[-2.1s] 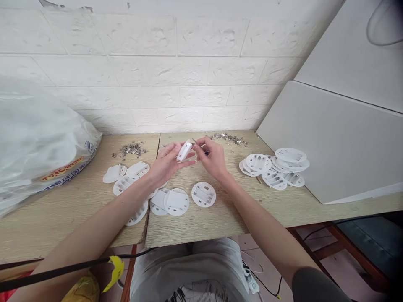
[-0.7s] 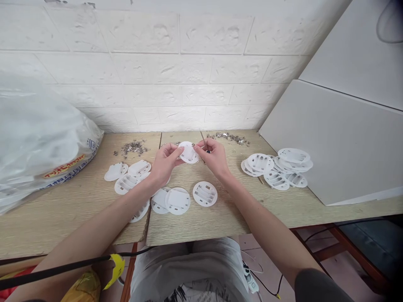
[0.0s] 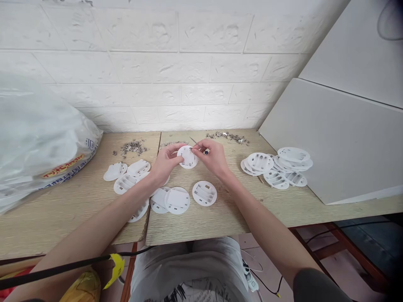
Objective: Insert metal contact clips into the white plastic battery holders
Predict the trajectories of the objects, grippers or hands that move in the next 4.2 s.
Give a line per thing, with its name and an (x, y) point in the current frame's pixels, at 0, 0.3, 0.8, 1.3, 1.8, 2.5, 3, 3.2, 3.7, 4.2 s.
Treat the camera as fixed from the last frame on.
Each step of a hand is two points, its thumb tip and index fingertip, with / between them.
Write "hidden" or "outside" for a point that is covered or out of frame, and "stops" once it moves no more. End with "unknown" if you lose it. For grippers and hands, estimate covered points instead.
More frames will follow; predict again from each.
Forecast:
white round plastic battery holder: (187, 157) (187, 162) (185, 163) (184, 161) (185, 163) (185, 166) (190, 152) (187, 149) (176, 151) (177, 152)
small dark-handled screwdriver: (200, 147) (194, 153) (195, 147) (194, 149) (198, 150) (197, 151) (205, 147) (201, 153) (190, 155) (191, 153)
left hand: (187, 159)/(188, 146) (190, 154)/(191, 153) (190, 153)/(188, 153) (188, 150)/(188, 152) (190, 153)/(188, 153) (192, 156)/(187, 156) (188, 151)/(193, 145) (181, 142)/(188, 146) (176, 140)/(180, 152) (179, 142)/(182, 153)
right hand: (193, 150)/(194, 152) (190, 154)/(192, 157) (186, 154)/(190, 156) (186, 151)/(189, 154) (186, 154)/(191, 151) (186, 157)/(189, 153) (193, 147)/(198, 145) (193, 144)/(193, 146) (192, 158)/(184, 154) (195, 155)/(188, 154)

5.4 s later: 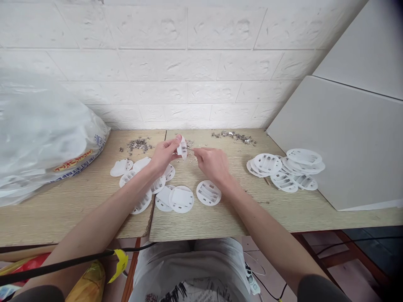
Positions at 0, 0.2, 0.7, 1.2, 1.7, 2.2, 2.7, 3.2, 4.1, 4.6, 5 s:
left hand: (182, 135)/(186, 147) (180, 135)/(185, 147) (183, 137)/(185, 149) (189, 141)/(190, 150) (183, 137)/(185, 148) (184, 136)/(185, 148) (184, 139)/(187, 146) (181, 134)/(183, 146) stops

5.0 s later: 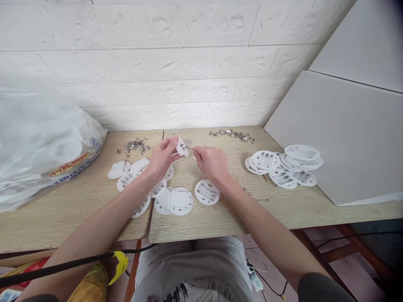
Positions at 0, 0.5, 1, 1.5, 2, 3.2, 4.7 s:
left hand: (179, 136)/(182, 143) (182, 140)/(184, 145) (180, 136)/(182, 142) (179, 137)/(183, 143) (178, 136)/(182, 142) (186, 143)/(184, 142) (184, 143)/(186, 138)

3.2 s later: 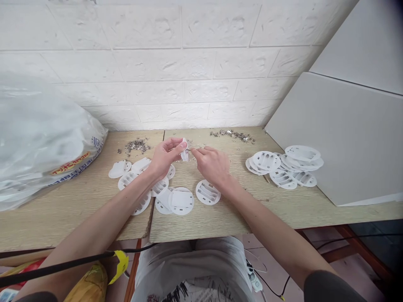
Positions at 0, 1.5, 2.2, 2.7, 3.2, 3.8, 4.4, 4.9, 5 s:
white round plastic battery holder: (184, 150) (187, 148) (184, 152) (187, 147) (186, 165) (185, 175) stops
small dark-handled screwdriver: (193, 151) (200, 147) (201, 147) (196, 154) (193, 155) (194, 158) (191, 159) (192, 165) (192, 165)
left hand: (187, 143)/(185, 142) (185, 143)/(187, 138) (186, 145)/(183, 143) (185, 151)/(185, 152) (190, 160)/(193, 158) (188, 172)/(187, 173) (189, 171)/(188, 172) (183, 172)/(185, 175) (185, 171)/(186, 174)
right hand: (200, 155)/(192, 153) (192, 148)/(192, 146) (191, 146)/(192, 149) (194, 150)/(190, 153) (191, 159)/(191, 157) (189, 172)/(189, 170) stops

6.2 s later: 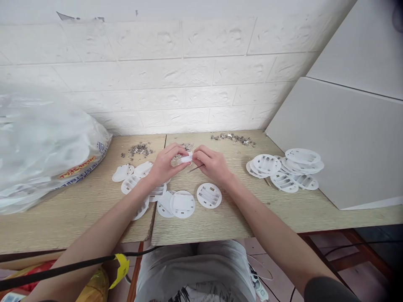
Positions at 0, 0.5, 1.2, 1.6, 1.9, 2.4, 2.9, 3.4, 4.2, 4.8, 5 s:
white round plastic battery holder: (187, 159) (186, 160) (190, 175) (190, 175) (191, 177) (188, 168) (188, 164) (180, 157) stops
small dark-handled screwdriver: (198, 167) (197, 169) (196, 162) (193, 162) (193, 164) (199, 153) (203, 149) (206, 153) (197, 161) (199, 158) (212, 148)
left hand: (190, 162)/(188, 158) (189, 161)/(188, 158) (189, 168)/(187, 172) (188, 168)/(185, 172) (188, 168)/(183, 171) (190, 159)/(188, 165) (191, 156)/(190, 162) (183, 149)/(182, 156) stops
right hand: (196, 157)/(192, 163) (194, 158)/(192, 164) (193, 168)/(193, 169) (194, 168)/(196, 169) (193, 168)/(197, 169) (190, 159)/(192, 159) (198, 147)/(199, 153) (204, 157)/(203, 157) (192, 161)/(194, 163) (196, 156)/(195, 157) (212, 149)/(210, 153)

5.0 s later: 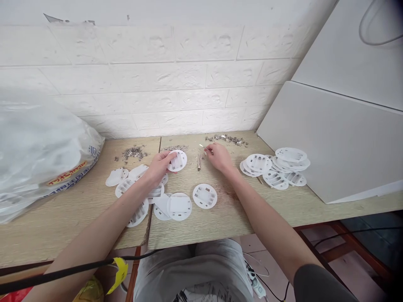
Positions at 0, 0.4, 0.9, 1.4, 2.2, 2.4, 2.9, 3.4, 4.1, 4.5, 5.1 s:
white round plastic battery holder: (177, 160) (177, 161) (177, 161) (178, 162) (181, 168) (180, 167) (185, 163) (186, 162) (185, 162) (185, 161) (179, 158)
small dark-handled screwdriver: (207, 149) (209, 150) (206, 152) (205, 152) (193, 156) (193, 153) (200, 149) (198, 150) (198, 150) (198, 152) (205, 147)
left hand: (180, 152)/(179, 160) (181, 152)/(180, 159) (181, 153)/(180, 159) (183, 154)/(181, 161) (185, 164)/(186, 158) (187, 164)/(185, 155) (188, 167)/(188, 155) (186, 159)/(191, 155) (185, 155)/(191, 160) (182, 152)/(190, 158) (174, 144)/(184, 152)
right hand: (207, 151)/(204, 154) (207, 153)/(208, 156) (205, 152)/(204, 155) (204, 153)/(203, 155) (189, 157)/(183, 157) (189, 156)/(185, 157) (189, 154)/(189, 154) (188, 154)/(189, 154) (188, 154)/(191, 158) (188, 154)/(190, 160) (203, 152)/(200, 148)

